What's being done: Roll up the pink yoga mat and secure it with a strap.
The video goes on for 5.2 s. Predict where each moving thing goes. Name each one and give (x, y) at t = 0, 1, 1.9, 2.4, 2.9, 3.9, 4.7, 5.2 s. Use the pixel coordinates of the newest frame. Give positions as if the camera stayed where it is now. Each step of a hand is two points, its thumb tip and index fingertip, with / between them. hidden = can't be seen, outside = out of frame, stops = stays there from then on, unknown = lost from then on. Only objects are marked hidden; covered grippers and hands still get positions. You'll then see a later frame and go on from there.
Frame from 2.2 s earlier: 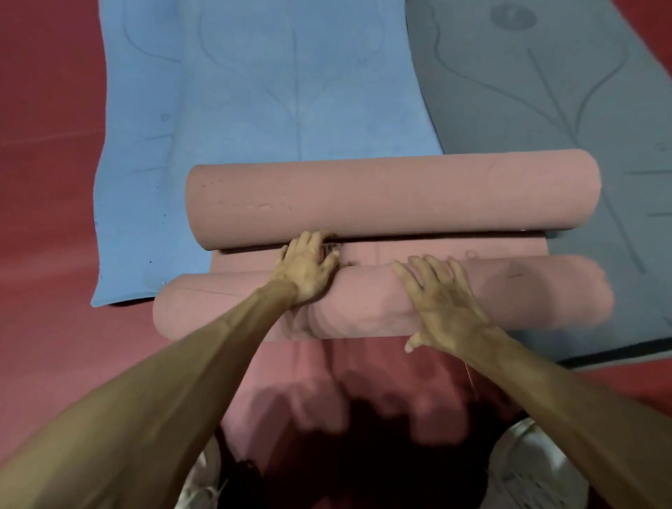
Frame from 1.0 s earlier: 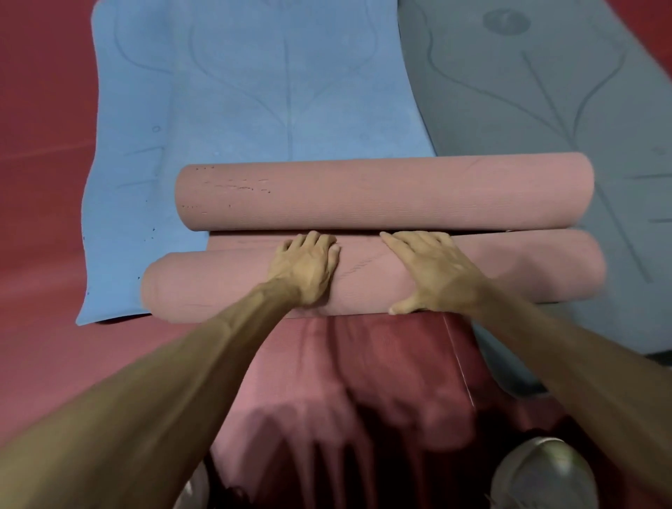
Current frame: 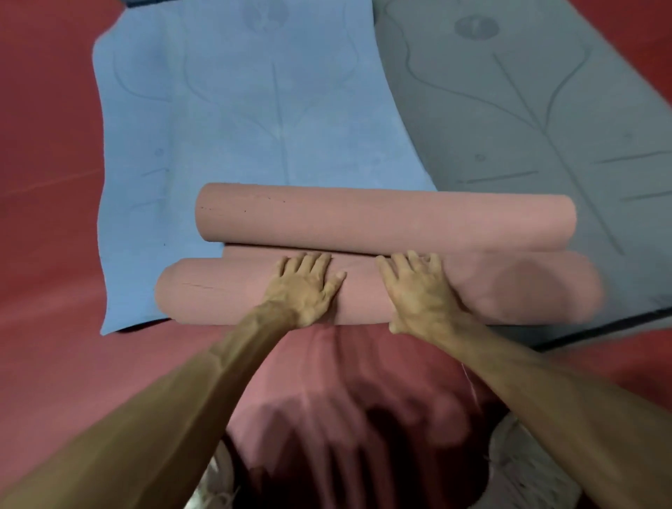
pink yoga mat: (373, 273) (375, 280) (369, 247) (375, 287) (374, 317) (364, 288) (364, 293) (359, 295)
left hand: (340, 273)/(327, 248) (346, 282)/(333, 269) (328, 212)/(320, 193) (337, 273)/(327, 261) (338, 312)/(334, 303) (308, 255)/(305, 224) (321, 302)/(319, 274) (323, 284)/(320, 274)
right hand: (399, 334)/(387, 259) (409, 244)/(421, 212) (375, 300)/(361, 227) unknown

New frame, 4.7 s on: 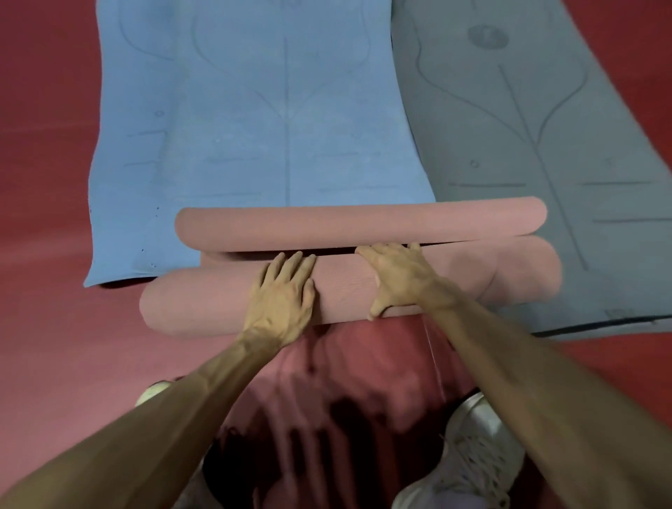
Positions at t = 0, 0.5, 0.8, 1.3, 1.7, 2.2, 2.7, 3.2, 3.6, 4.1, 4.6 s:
pink yoga mat: (352, 276) (347, 277) (344, 268) (346, 253) (355, 272) (357, 273) (357, 258) (354, 264) (355, 282) (351, 301) (361, 298)
left hand: (312, 279)/(311, 253) (315, 263)/(312, 254) (314, 241)/(309, 246) (315, 217)/(312, 211) (320, 254)/(315, 233) (325, 244)/(315, 233) (320, 212)/(314, 193) (332, 226)/(324, 207) (339, 286)/(322, 250) (331, 337)/(333, 258) (352, 346)/(356, 258)
right hand: (369, 318)/(356, 249) (362, 301)/(364, 248) (358, 308)/(375, 246) (378, 297)/(373, 227) (370, 310)/(370, 244) (368, 274)/(385, 232) (368, 219)/(389, 202) (371, 230)/(392, 233) (373, 266)/(396, 258) (386, 337)/(395, 270) (401, 341)/(397, 257)

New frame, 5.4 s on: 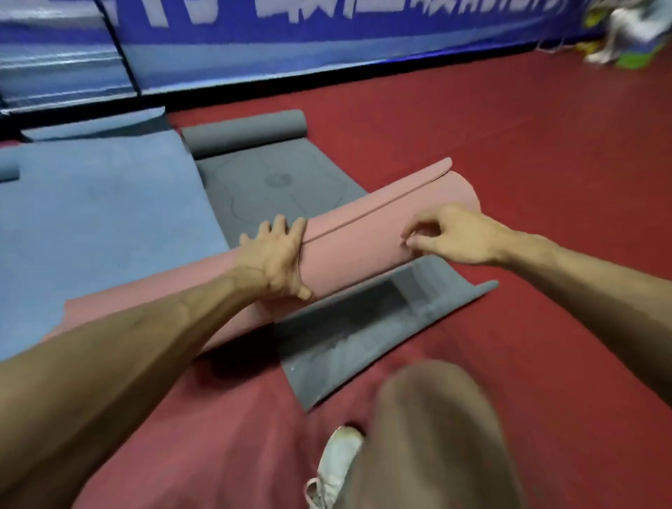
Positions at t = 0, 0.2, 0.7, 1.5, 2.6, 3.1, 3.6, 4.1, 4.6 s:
pink yoga mat: (294, 264) (390, 250) (497, 372) (521, 382) (155, 280) (94, 325) (95, 339) outside outside
black elastic strap: hidden hidden outside outside (201, 302) (189, 316) (198, 311) outside outside
left hand: (313, 300)/(302, 231) (420, 283)/(413, 207) (544, 432)/(557, 355) (549, 446)/(573, 344) (139, 347)/(77, 274) outside outside outside outside
right hand: (412, 244)/(405, 246) (540, 331)/(535, 332) outside outside (49, 271)/(153, 203) (17, 304)/(92, 219) (65, 322)/(131, 238) outside outside

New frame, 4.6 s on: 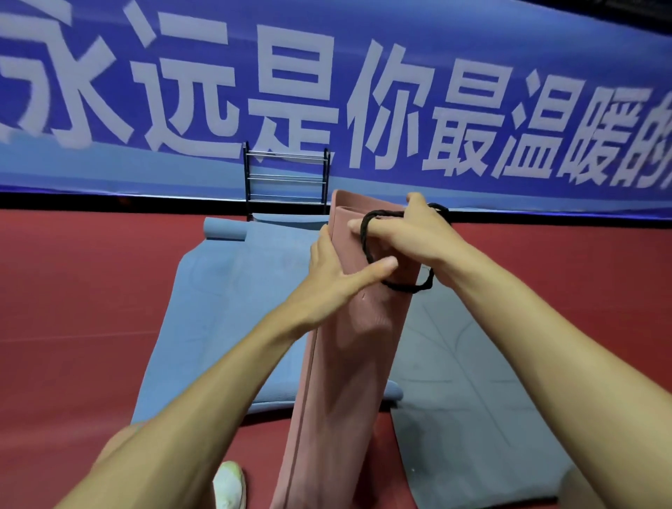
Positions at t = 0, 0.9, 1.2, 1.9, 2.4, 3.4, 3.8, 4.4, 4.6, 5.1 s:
pink yoga mat: (349, 357) (361, 357) (355, 357) (364, 362) (365, 368) (344, 363) (341, 367) (344, 363) (337, 360) (340, 359)
black elastic strap: (399, 252) (380, 283) (372, 287) (383, 272) (380, 295) (353, 324) (341, 357) (349, 371) (339, 373) (344, 381)
left hand: (393, 269)/(348, 220) (301, 187)/(339, 223) (316, 218)/(323, 228) (329, 260)/(339, 232) (323, 282)/(357, 265) (349, 314)/(339, 283) (356, 337)/(340, 298) (354, 361)/(343, 326) (351, 362)/(322, 308) (325, 400)/(334, 357)
right hand: (349, 219)/(399, 198) (435, 196)/(416, 171) (418, 166)/(389, 205) (419, 265)/(398, 255) (430, 270)/(407, 249) (359, 303)/(373, 280) (352, 360)/(371, 297) (353, 346)/(375, 307) (343, 372)/(361, 328) (348, 396)/(354, 350)

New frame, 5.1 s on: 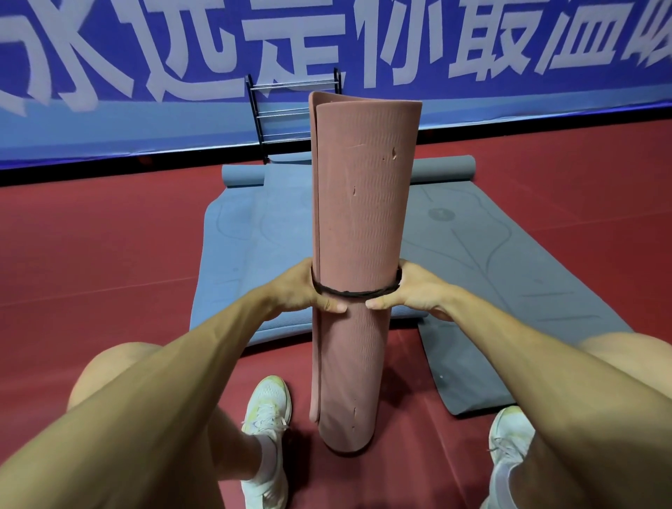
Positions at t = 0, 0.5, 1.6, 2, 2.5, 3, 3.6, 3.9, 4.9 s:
pink yoga mat: (357, 278) (383, 189) (298, 126) (378, 227) (388, 253) (400, 263) (393, 292) (387, 306) (402, 271)
black elastic strap: (357, 294) (388, 189) (282, 93) (376, 234) (387, 284) (399, 312) (396, 347) (392, 354) (399, 295)
left hand: (343, 314)/(348, 274) (378, 200)/(356, 177) (327, 160)/(269, 91) (360, 251)/(351, 204) (330, 25)/(355, 61) (374, 82)/(373, 112) (351, 128)/(357, 164) (339, 143)/(345, 174) (396, 310)/(361, 257)
right hand: (365, 309)/(371, 268) (400, 204)/(408, 175) (325, 77)/(347, 93) (374, 228)/(406, 190) (422, 124)/(413, 126) (438, 42)/(417, 94) (425, 129)/(426, 148) (413, 145)/(420, 170) (450, 240)/(421, 255)

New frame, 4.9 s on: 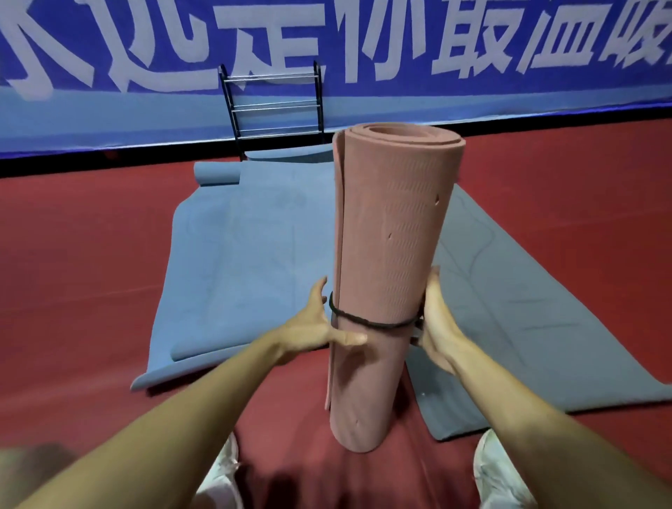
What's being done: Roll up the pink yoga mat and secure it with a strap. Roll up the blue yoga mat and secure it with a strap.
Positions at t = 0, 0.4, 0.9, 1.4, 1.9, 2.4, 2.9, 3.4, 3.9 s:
pink yoga mat: (378, 294) (387, 237) (193, 207) (39, 493) outside (154, 345) stops
black elastic strap: (375, 323) (384, 261) (140, 176) (61, 443) outside outside hidden hidden hidden
blue yoga mat: (281, 236) (281, 236) (281, 236) (281, 236) (281, 236) (281, 236) (281, 236) (281, 236) (261, 262)
left hand: (370, 344)/(333, 275) (399, 283)/(353, 205) (215, 208)/(162, 155) (83, 455)/(24, 454) (72, 506)/outside (183, 328)/(196, 322) (314, 293)/(319, 292) (271, 322)/(274, 313) (274, 354)/(277, 358)
right hand: (432, 261)/(400, 274) (451, 216)/(397, 237) (275, 166)/(234, 203) (103, 387)/(136, 402) (117, 452)/(137, 444) (251, 297)/(261, 301) (381, 306)/(379, 305) (326, 316)/(325, 301) (330, 356)/(335, 358)

